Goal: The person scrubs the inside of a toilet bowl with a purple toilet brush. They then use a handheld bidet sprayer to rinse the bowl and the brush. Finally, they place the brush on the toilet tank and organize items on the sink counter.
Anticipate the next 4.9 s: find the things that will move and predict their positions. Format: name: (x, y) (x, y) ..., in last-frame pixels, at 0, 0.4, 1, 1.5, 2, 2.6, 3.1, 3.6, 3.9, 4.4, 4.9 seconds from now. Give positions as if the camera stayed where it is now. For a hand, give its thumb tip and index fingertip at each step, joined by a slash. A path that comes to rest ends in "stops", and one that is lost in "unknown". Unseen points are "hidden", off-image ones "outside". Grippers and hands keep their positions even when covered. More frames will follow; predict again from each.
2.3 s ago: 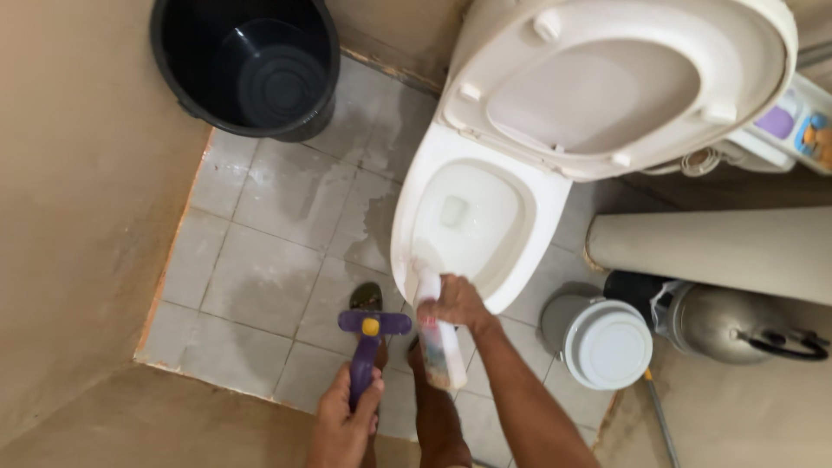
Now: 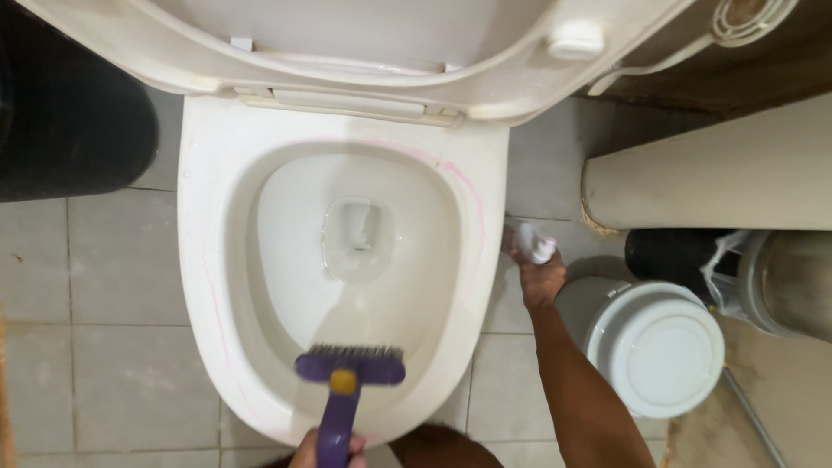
purple toilet brush: (341, 400) (414, 378) (364, 435) (270, 174) (285, 228) (301, 206) (309, 396) (282, 288) (351, 400) (329, 383) (372, 404)
white toilet cleaner bottle: (533, 247) (514, 256) stops
left hand: (354, 433)/(352, 420) (415, 435)/(433, 423) outside outside outside/(346, 464) outside/(178, 465) outside outside outside outside outside
right hand: (520, 246)/(535, 245) outside/(462, 417) outside/(383, 466) (272, 203)/(313, 199) (294, 222)/(302, 263) (295, 228)/(325, 244) (289, 303)/(324, 316) (306, 326)/(333, 330) (342, 406)/(351, 383) (337, 407)/(362, 399) (394, 420)/(419, 404)

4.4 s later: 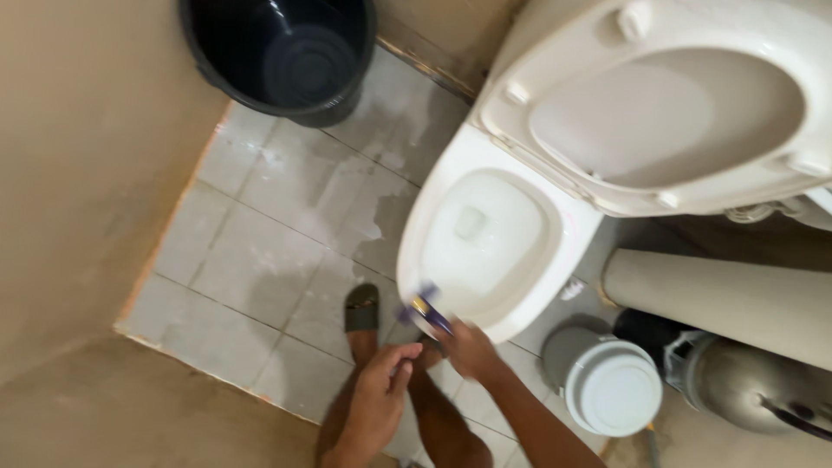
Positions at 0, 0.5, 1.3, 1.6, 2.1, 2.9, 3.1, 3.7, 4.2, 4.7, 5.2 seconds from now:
purple toilet brush: (432, 316) (453, 343) (471, 352) (557, 268) (571, 254) (577, 253) (516, 192) (502, 196) (455, 160) (515, 205) (570, 241)
left hand: (409, 363)/(416, 347) (421, 368)/(430, 352) (456, 369)/(462, 355) (462, 367)/(466, 354) (464, 358)/(472, 345) (448, 346)/(459, 333) (440, 323)/(452, 312) (425, 260)/(437, 254) (392, 279)/(406, 270) (403, 291)/(418, 280) (415, 304)/(429, 293)
right hand: (436, 332)/(447, 336) (469, 357)/(483, 356) (482, 367)/(485, 374) (540, 294)/(528, 299) (566, 258)/(545, 268) (566, 254)/(549, 264) (520, 213)/(503, 220) (478, 205)/(460, 220) (444, 177)/(442, 200) (511, 215)/(494, 237) (571, 242)/(559, 260)

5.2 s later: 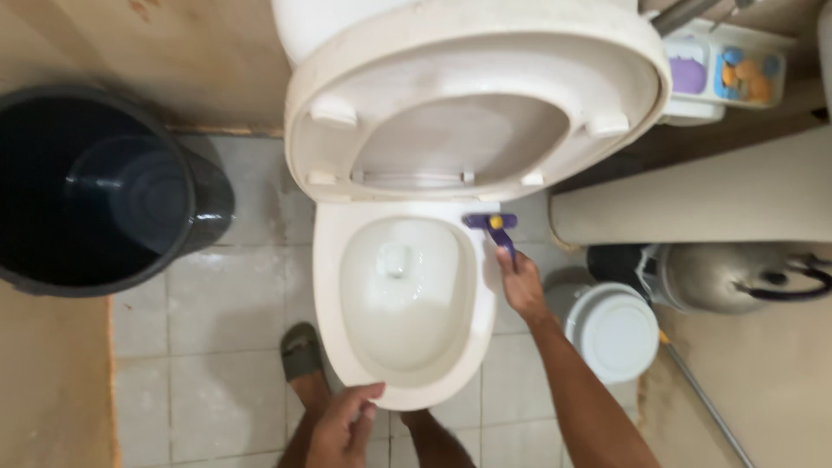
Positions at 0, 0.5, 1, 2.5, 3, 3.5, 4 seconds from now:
purple toilet brush: (499, 235) (498, 214) (500, 256) (493, 325) (476, 384) (455, 397) (410, 350)
left hand: (370, 402)/(378, 382) (400, 406)/(408, 387) (449, 392)/(456, 375) (412, 428)/(417, 414) (381, 453)/(389, 434) (359, 459)/(363, 441) (352, 458)/(354, 440)
right hand: (499, 239)/(501, 256) (494, 245)/(495, 259) (506, 256)/(505, 261) (489, 350)/(488, 366) (483, 397)/(502, 409) (450, 408)/(470, 407) (406, 345)/(420, 353)

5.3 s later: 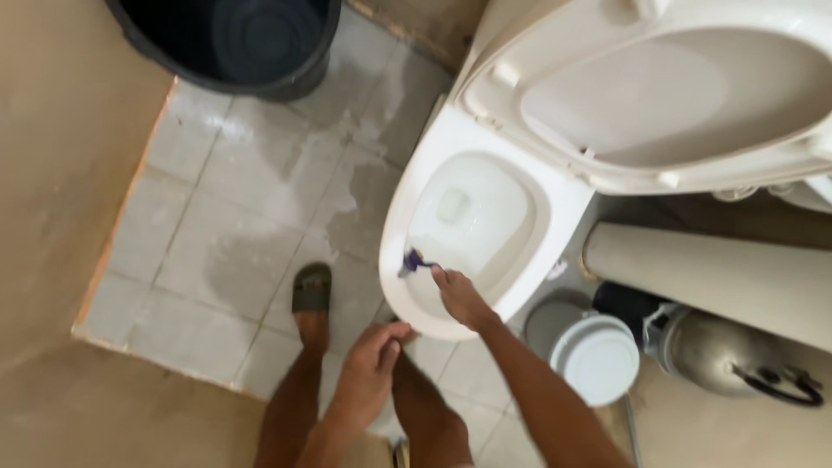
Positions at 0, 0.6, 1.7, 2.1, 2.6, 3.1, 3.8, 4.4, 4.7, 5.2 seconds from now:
purple toilet brush: (417, 263) (463, 320) (473, 302) (449, 191) (452, 187) (411, 267) (521, 261) (487, 208) (483, 220) (452, 197)
left hand: (396, 341)/(404, 329) (423, 329)/(430, 315) (418, 336)/(425, 323) (384, 329)/(394, 319) (403, 290)/(414, 280) (412, 281)/(421, 272) (432, 295)/(440, 288) (428, 256)/(440, 248) (453, 226)/(463, 221) (411, 204)/(424, 203)
right hand: (442, 276)/(448, 293) (473, 315)/(483, 315) (491, 303)/(486, 300) (452, 206)/(445, 228) (454, 211)/(437, 233) (431, 283)/(432, 285) (541, 276)/(544, 263) (486, 218)/(466, 222) (472, 218)/(458, 204) (451, 209)/(425, 207)

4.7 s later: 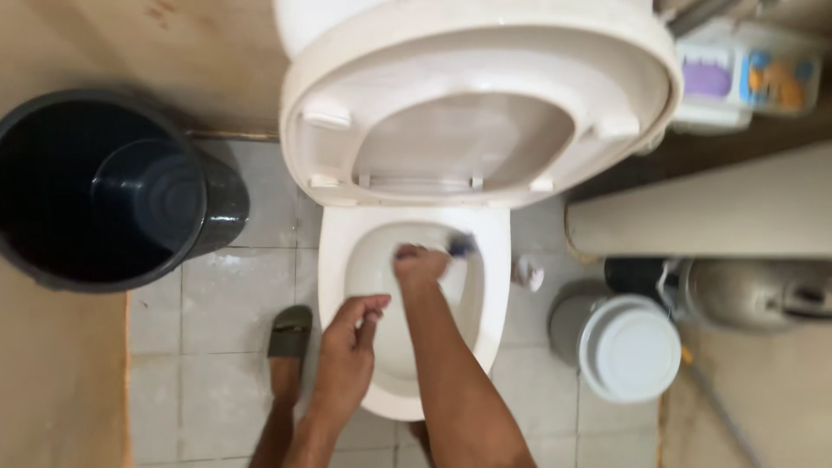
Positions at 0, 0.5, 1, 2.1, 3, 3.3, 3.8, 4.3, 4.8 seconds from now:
purple toilet brush: (455, 250) (406, 249) (364, 318) (357, 288) (442, 371) (383, 376) (494, 390) outside (419, 377)
left hand: (374, 307)/(385, 295) (326, 306)/(340, 298) (327, 321)/(342, 312) (329, 351)/(341, 337) (349, 380)/(360, 369) (360, 395)/(370, 383) (467, 454)/(475, 434) outside (426, 422)/(422, 393)
right hand: (444, 252)/(424, 247) (411, 260)/(386, 270) (378, 334)/(390, 346) (366, 317)/(363, 336) (453, 385)/(461, 384) (396, 398)/(404, 394) (510, 448)/(498, 414) outside (697, 152)/(729, 127)

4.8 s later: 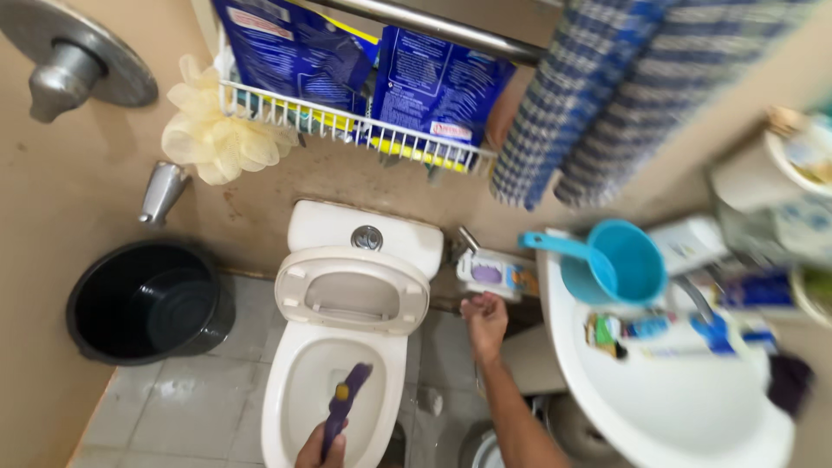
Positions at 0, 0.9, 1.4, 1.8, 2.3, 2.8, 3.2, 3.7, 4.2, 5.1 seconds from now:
purple toilet brush: (339, 408) (338, 410) (343, 398) (344, 401) (351, 403) (348, 400) (355, 405) (349, 402) (344, 399) (313, 433)
metal handheld bidet sprayer: (468, 242) (490, 299) (362, 462) outside outside (385, 465) (392, 446) (394, 451) outside (356, 455)
left hand: (338, 434)/(340, 419) (337, 425)/(345, 428) (350, 410)/(350, 415) (345, 405)/(347, 416) (352, 405)/(355, 420) (343, 407)/(347, 418) (344, 413)/(353, 422) (342, 411)/(354, 419) (352, 416)/(346, 416) (335, 440)/(341, 443)
right hand: (465, 303)/(477, 295) (475, 295)/(472, 303) outside outside outside outside (395, 454)/(387, 467) (393, 467)/outside outside (359, 462)/outside

